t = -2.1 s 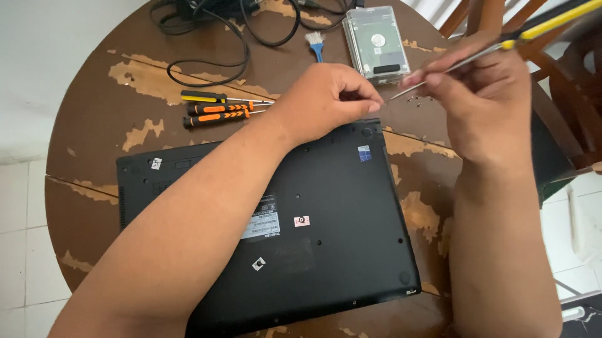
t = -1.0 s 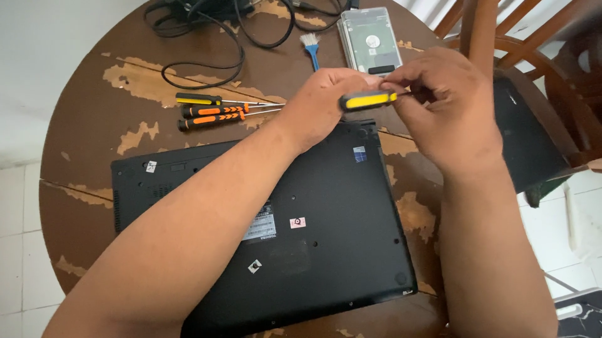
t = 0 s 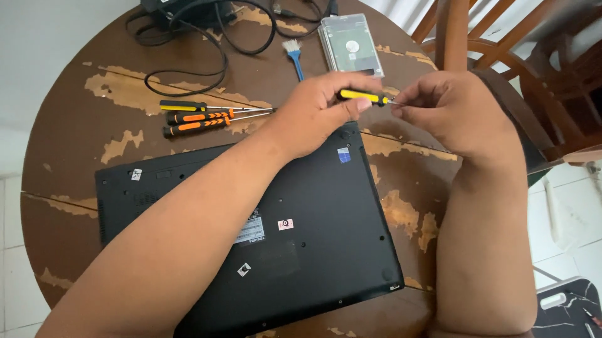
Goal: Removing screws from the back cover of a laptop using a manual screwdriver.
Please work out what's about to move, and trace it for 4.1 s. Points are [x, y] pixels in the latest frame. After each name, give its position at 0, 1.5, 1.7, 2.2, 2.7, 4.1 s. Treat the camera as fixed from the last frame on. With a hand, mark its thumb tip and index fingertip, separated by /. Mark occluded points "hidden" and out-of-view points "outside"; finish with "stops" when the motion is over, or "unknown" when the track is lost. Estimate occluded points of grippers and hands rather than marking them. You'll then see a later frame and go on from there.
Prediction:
long yellow and black screwdriver: [380, 99] [346, 63] [346, 63] [343, 62] [349, 73] [382, 98]
left hand: [365, 103]/[381, 86] [321, 53]/[331, 49] [321, 53]/[332, 50] [319, 52]/[329, 48] [335, 65]/[341, 44] [370, 96]/[407, 43]
right hand: [397, 110]/[394, 112] [409, 104]/[400, 110] [406, 104]/[398, 109] [441, 68]/[431, 68] [379, 98]/[382, 98] [367, 128]/[356, 139]

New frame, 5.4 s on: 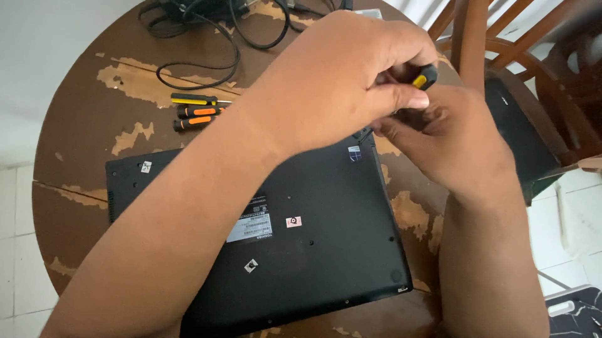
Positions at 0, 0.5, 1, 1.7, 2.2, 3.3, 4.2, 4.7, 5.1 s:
long yellow and black screwdriver: [414, 88] [413, 84] [401, 96] [400, 102] [398, 95] [405, 95] [405, 101] stops
left hand: [419, 97]/[422, 81] [427, 96]/[403, 70] [401, 111]/[378, 92] [398, 118]/[399, 97] [372, 134]/[371, 139] [375, 138]/[350, 135] [379, 136]/[385, 129] [377, 129]/[371, 135] [374, 129]/[361, 131]
right hand: [376, 122]/[387, 123] [370, 126]/[371, 144] [375, 131]/[381, 143] [421, 107]/[438, 61] [400, 80]/[436, 69] [397, 84]/[451, 54] [415, 79]/[452, 61] [408, 82]/[449, 77] [422, 91]/[445, 66]

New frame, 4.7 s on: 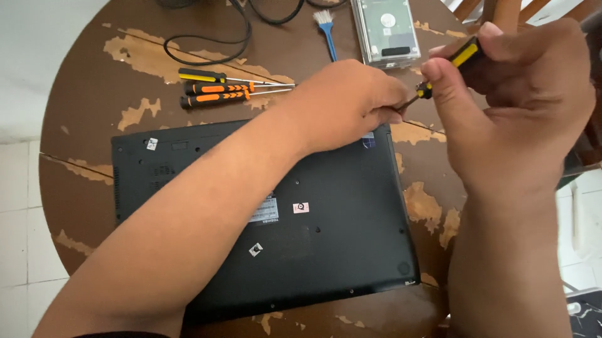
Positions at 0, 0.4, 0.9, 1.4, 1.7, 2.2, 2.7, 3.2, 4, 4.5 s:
long yellow and black screwdriver: [433, 84] [429, 86] [424, 87] [431, 96] [429, 89] [423, 86] [417, 83] [423, 102] [434, 94] [408, 92]
left hand: [397, 113]/[390, 120] [394, 114]/[380, 115] [400, 126]/[388, 117] [406, 130]/[373, 117] [402, 115]/[397, 118] [385, 114]/[393, 119] [385, 109]/[377, 128] [394, 114]/[361, 119] [348, 117]/[362, 118] [381, 109]/[371, 128]
right hand: [439, 61]/[489, 55] [454, 71]/[485, 42] [460, 68]/[452, 42] [435, 70]/[467, 57] [456, 62]/[444, 53] [457, 39]/[431, 30] [453, 60]/[426, 24] [475, 80]/[459, 87] [459, 85]/[474, 76] [430, 68]/[446, 80]

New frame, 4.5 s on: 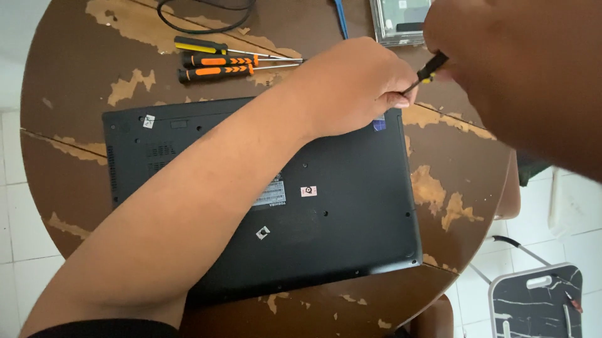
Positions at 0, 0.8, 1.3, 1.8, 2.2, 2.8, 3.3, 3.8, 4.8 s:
long yellow and black screwdriver: [426, 73] [444, 80] [460, 65] outside [567, 145] [522, 147] [535, 131] [473, 174] [399, 190]
black laptop: [271, 194] [271, 194] [271, 194] [269, 199] [257, 227] [246, 239] [244, 225] [269, 220] [270, 215]
left hand: [397, 92]/[385, 112] [365, 98]/[377, 104] [429, 94]/[423, 90] [383, 105]/[372, 108] [367, 171]/[378, 145] [248, 305]/[263, 248] [247, 309]/[253, 242] [281, 328]/[273, 239] outside/[105, 232]
right hand: [449, 48]/[466, 62] [460, 72]/[469, 60] [486, 34]/[504, 55] outside outside/[587, 134] [543, 136]/[499, 148] [565, 119]/[526, 134] [512, 181]/[499, 170] [412, 154]/[409, 173]

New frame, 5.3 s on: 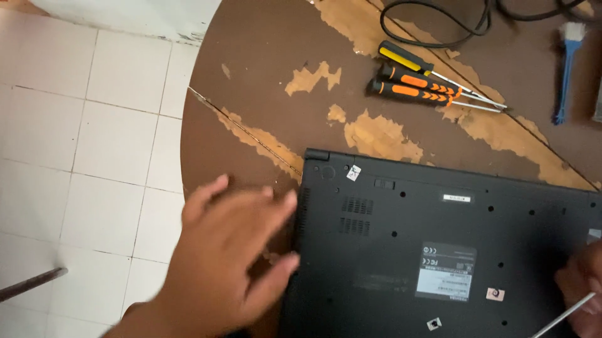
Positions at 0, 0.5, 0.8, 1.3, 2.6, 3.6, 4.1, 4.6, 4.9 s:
long yellow and black screwdriver: [574, 309] [510, 235] [431, 144] [414, 151] [397, 159] [408, 159] [485, 120] [538, 93] [486, 142]
left hand: [296, 262]/[292, 202] [327, 206]/[318, 150] [327, 209]/[319, 154] [328, 209]/[321, 155] [358, 168]/[355, 166] [353, 170]/[351, 170] [333, 165]/[353, 145] [325, 123]/[344, 93] [317, 150]/[327, 113]

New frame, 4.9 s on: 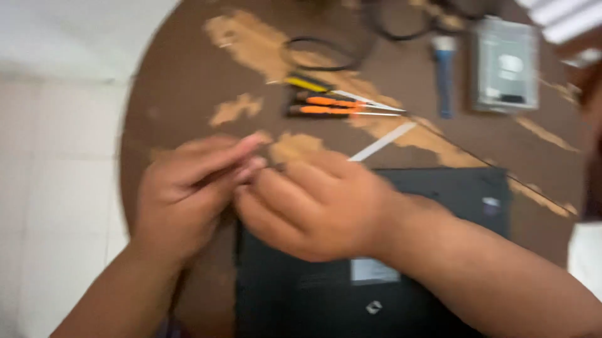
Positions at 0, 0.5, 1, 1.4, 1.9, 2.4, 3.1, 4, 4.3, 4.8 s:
long yellow and black screwdriver: [372, 148] [375, 140] [505, 134] hidden hidden hidden [277, 154] [271, 162] [268, 167] [272, 171]
left hand: [251, 174]/[254, 140] [227, 172]/[224, 133] [232, 168]/[244, 124] [238, 163]/[256, 132] [237, 156]/[252, 132] [230, 186]/[245, 157] [269, 209]/[253, 162] stops
right hand: [247, 208]/[244, 198] [258, 182]/[271, 181] [460, 83]/[467, 83] [552, 145]/[550, 142] [543, 149]/[556, 142] [486, 170]/[469, 148] [271, 146]/[284, 120] [266, 159]/[278, 127] [267, 163]/[275, 138] [271, 171]/[275, 143]

